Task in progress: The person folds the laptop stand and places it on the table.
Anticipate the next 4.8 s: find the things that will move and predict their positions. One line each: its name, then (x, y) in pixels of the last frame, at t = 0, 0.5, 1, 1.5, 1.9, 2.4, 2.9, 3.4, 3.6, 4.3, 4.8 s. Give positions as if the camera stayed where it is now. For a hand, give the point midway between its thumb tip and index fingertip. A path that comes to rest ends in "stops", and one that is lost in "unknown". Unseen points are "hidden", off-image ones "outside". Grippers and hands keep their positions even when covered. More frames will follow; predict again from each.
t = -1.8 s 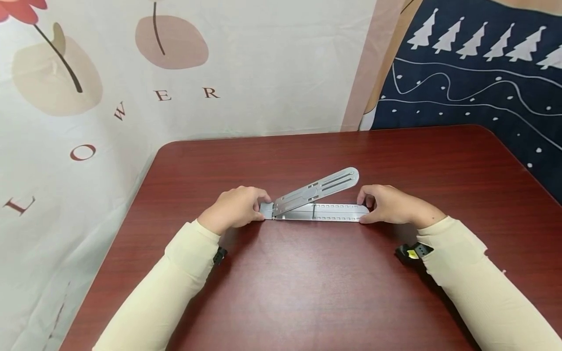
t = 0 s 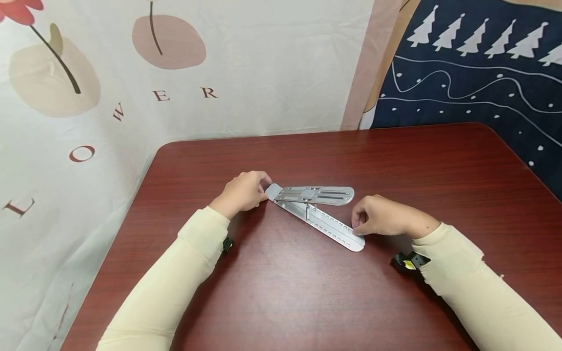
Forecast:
silver folding laptop stand: (312, 205) (311, 206) (311, 208) (311, 210) (313, 211) (315, 213) stops
left hand: (261, 190) (264, 186) (269, 184) (273, 182) (277, 182) (283, 181) (288, 181) (291, 181) (292, 182) (289, 182) (284, 192)
right hand: (350, 233) (343, 237) (339, 241) (336, 242) (334, 245) (331, 249) (327, 252) (324, 253) (324, 253) (326, 241) (326, 219)

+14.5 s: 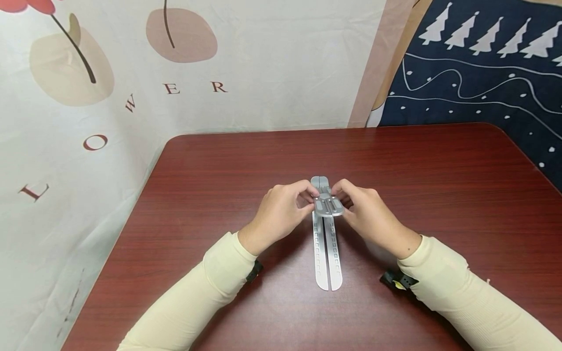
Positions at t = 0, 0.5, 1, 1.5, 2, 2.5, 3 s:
silver folding laptop stand: (327, 212) (326, 214) (328, 217) (328, 220) (326, 223) (325, 226) (324, 228)
left hand: (309, 202) (309, 202) (309, 205) (308, 209) (307, 213) (305, 220) (307, 226)
right hand: (330, 201) (328, 203) (330, 203) (331, 207) (329, 210) (329, 216) (328, 220)

